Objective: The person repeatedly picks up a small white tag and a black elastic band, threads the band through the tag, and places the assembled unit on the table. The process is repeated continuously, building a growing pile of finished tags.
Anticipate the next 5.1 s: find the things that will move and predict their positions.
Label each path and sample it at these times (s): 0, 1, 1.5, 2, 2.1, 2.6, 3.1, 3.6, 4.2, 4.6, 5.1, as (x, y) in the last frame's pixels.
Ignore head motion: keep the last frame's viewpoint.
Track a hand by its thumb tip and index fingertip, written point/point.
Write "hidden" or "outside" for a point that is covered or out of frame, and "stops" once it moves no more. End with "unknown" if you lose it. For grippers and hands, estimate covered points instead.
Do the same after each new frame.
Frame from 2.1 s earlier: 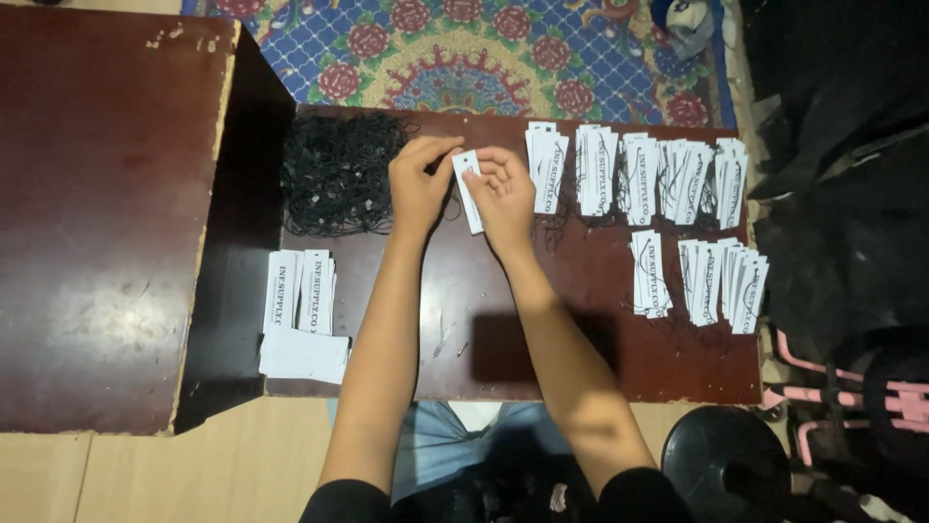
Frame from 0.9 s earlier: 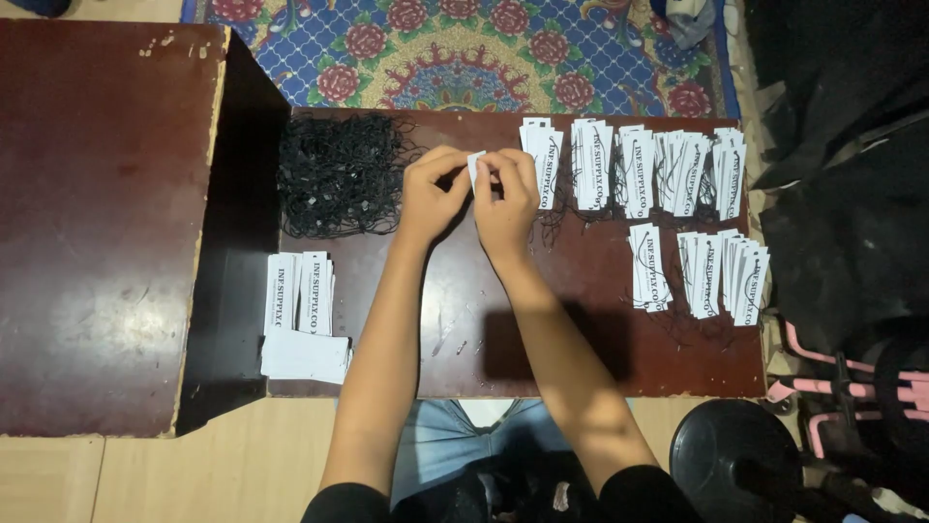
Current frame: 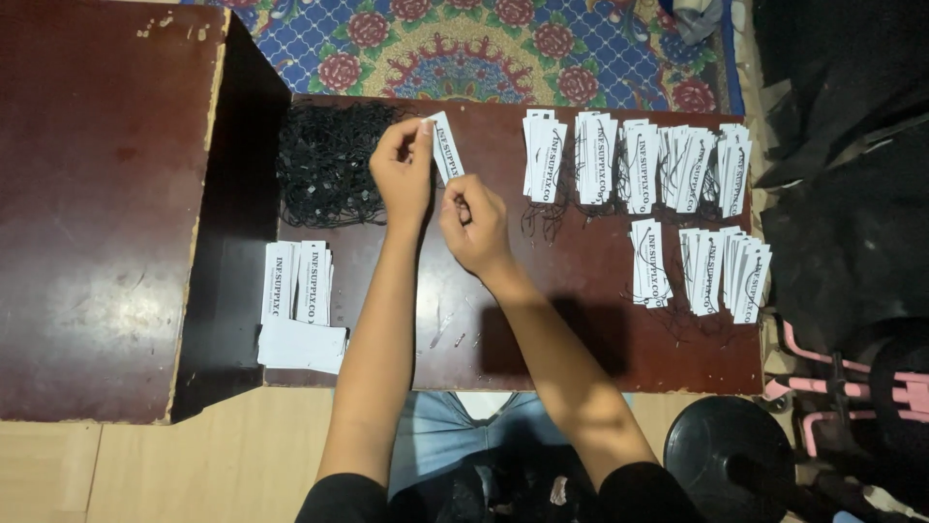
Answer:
white printed tag: (447, 148) (440, 142) (501, 156) (656, 264) (654, 262) stops
black elastic band: (444, 163) (437, 146) (502, 155) (660, 272) (659, 270) hidden hidden hidden hidden hidden hidden
black elastic band: hidden hidden hidden hidden hidden hidden hidden hidden (413, 157) (430, 148) (445, 147)
left hand: (425, 125)/(427, 124) (414, 118)/(415, 114) (410, 114)/(434, 123) (426, 115)/(442, 126) (427, 115)/(442, 127) (421, 115)/(440, 128) (335, 125)/(373, 138) (312, 140)/(354, 148) (348, 124)/(385, 139) (418, 122)/(430, 145) (430, 126)/(434, 145)
right hand: (449, 198)/(450, 208) (452, 173)/(462, 163) (501, 195)/(518, 188) (648, 294)/(666, 290) (646, 295)/(664, 290) (627, 269)/(644, 271) (446, 186)/(444, 183) (412, 176)/(403, 176) (415, 168)/(414, 165) (439, 157)/(431, 151) (468, 144)/(462, 127)

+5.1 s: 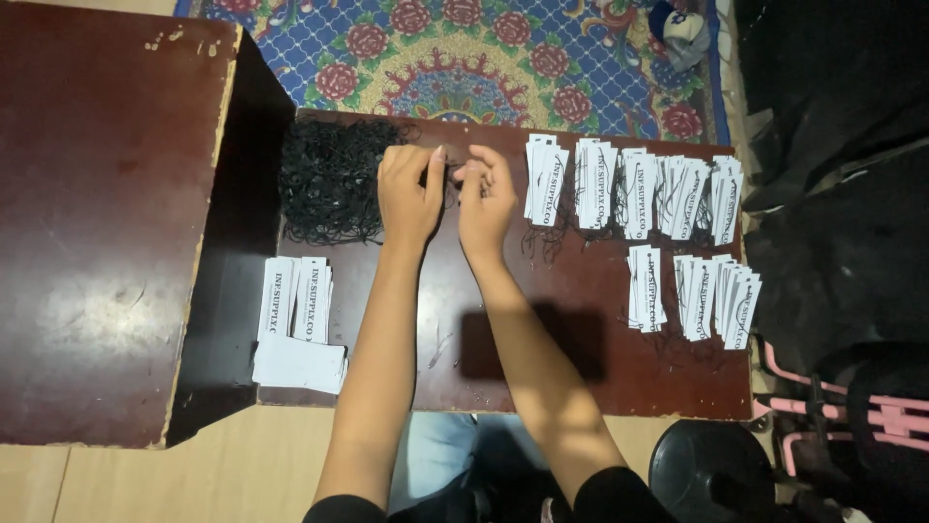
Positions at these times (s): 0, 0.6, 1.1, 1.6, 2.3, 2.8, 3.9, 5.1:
white printed tag: (312, 299) (312, 299) (312, 299) (312, 299) (312, 299) (312, 299) (358, 229) (486, 191)
black elastic band: (453, 169) (468, 162) (451, 174) (460, 168) (444, 181) hidden (465, 231) (476, 232)
left hand: (440, 148)/(442, 166) (462, 156)/(457, 185) (419, 143)/(427, 141) (385, 138)/(393, 135) (417, 141)/(420, 144) (462, 178)/(455, 154) (463, 159)/(459, 156) (480, 177)/(483, 176)
right hand: (475, 166)/(470, 149) (481, 160)/(473, 154) (485, 191)/(472, 196) (522, 186)/(513, 187) (464, 186)/(454, 188) (419, 188)/(414, 186) (370, 213)/(364, 192) (493, 181)/(493, 165)

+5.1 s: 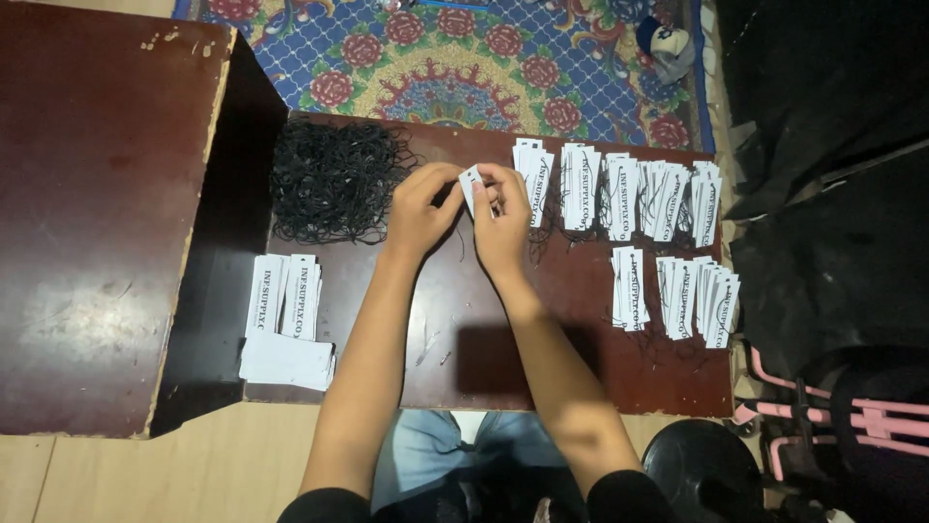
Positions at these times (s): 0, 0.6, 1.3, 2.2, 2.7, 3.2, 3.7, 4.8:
white printed tag: (473, 193) (488, 194) (486, 193) (481, 197) (478, 200) (454, 206) (439, 186) (459, 184)
black elastic band: (463, 232) (464, 234) (463, 232) (466, 234) (462, 233) (462, 226) (462, 180) (454, 188)
left hand: (466, 179)/(469, 178) (466, 180)/(470, 178) (463, 176)/(466, 173) (464, 177)/(468, 175) (471, 183)/(477, 181) (454, 167)/(460, 178) (424, 152)/(433, 157) (445, 156)/(448, 160)
right hand: (480, 183)/(480, 167) (481, 185)/(485, 170) (475, 190)/(479, 170) (471, 189)/(474, 175) (481, 184)/(478, 184) (485, 191)/(480, 202) (508, 199)/(509, 202) (449, 202)/(458, 191)

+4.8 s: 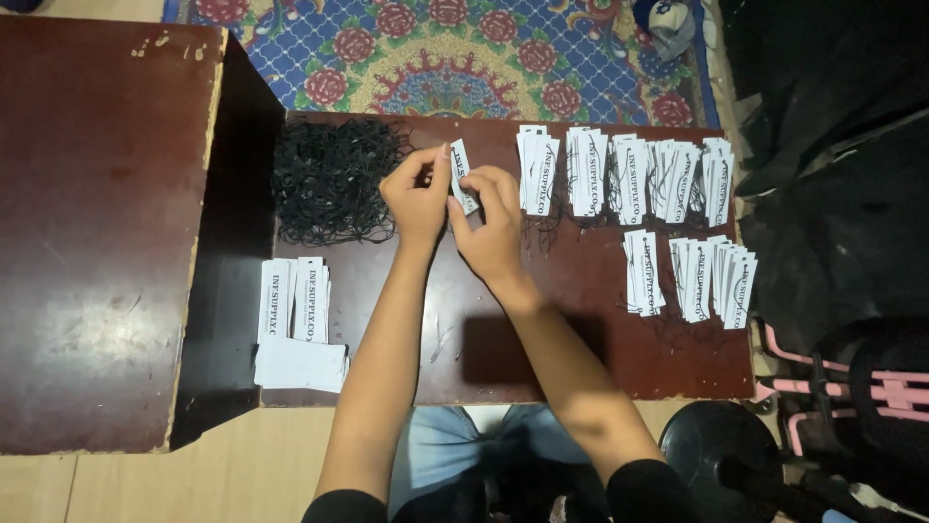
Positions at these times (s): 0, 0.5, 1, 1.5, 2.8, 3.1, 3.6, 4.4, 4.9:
white printed tag: (463, 177) (470, 182) (537, 205) (660, 275) (646, 275) stops
left hand: (448, 150)/(450, 153) (442, 151)/(459, 162) (427, 137)/(453, 150) (463, 148)/(469, 155) (380, 138)/(393, 143) (389, 141)/(403, 146) (396, 142)/(410, 147) (396, 141)/(405, 128) (355, 143)/(372, 138)
right hand: (454, 197)/(463, 185) (458, 192)/(471, 184) (520, 212)/(535, 208) (650, 281)/(666, 276) (436, 196)/(435, 171) (451, 184)/(452, 177) (444, 180)/(448, 164) (490, 165)/(489, 161) (438, 179)/(439, 169)

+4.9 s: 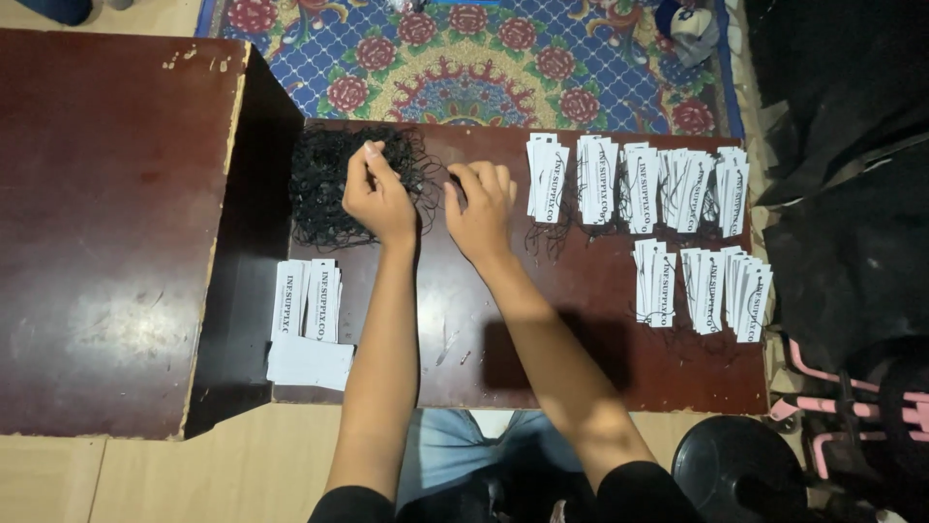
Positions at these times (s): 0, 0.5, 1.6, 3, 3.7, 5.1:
black elastic band: hidden (430, 188) (468, 173) (467, 171) (457, 170) (435, 186)
left hand: (368, 150)/(385, 146) (362, 149)/(381, 146) (457, 170)/(465, 164) (466, 168)/(464, 166) (449, 159)/(459, 155) (443, 153)/(446, 147)
right hand: (449, 186)/(450, 176) (432, 200)/(435, 199) (488, 169)/(480, 168) (474, 173)/(468, 166) (464, 175)/(464, 162) (435, 235)/(441, 254)

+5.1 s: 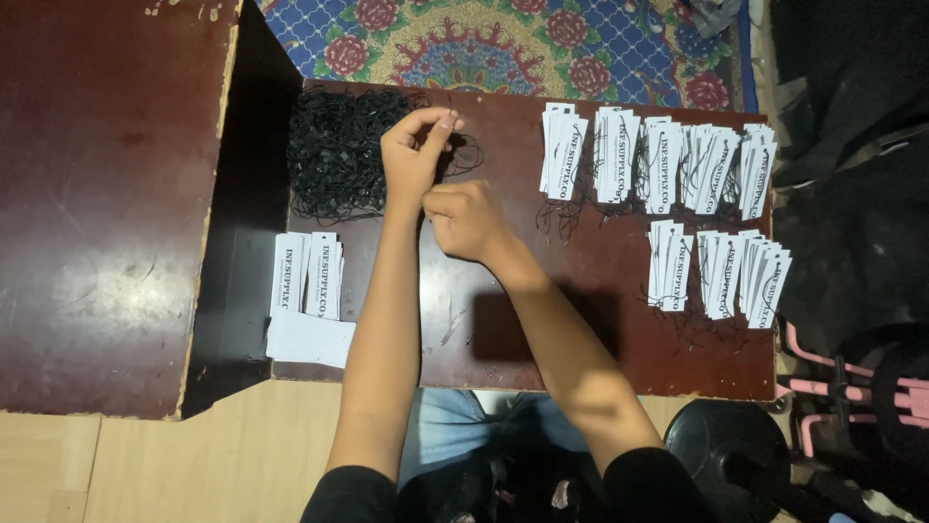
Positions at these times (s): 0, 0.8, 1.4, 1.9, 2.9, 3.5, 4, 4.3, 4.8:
white printed tag: (322, 276) (322, 276) (318, 279) (378, 215) (489, 156) (485, 167) (468, 139) (458, 134) (452, 126)
black elastic band: (443, 153) (428, 159) (469, 150) (471, 145) hidden hidden (472, 140) (458, 141) (448, 130)
left hand: (452, 117)/(455, 110) (429, 108)/(437, 107) (462, 125)/(466, 124) (461, 120)/(465, 115) (481, 135)/(490, 127) (480, 138)/(492, 136) (447, 112)/(456, 119) (429, 108)/(440, 107) (414, 105)/(428, 102)
right hand: (442, 206)/(448, 226) (439, 211)/(437, 220) (322, 271)/(324, 232) (376, 189)/(362, 170) (490, 143)/(494, 122) (493, 137)/(489, 133) (488, 160)/(481, 164) (490, 152)/(488, 147) (464, 156)/(470, 150)

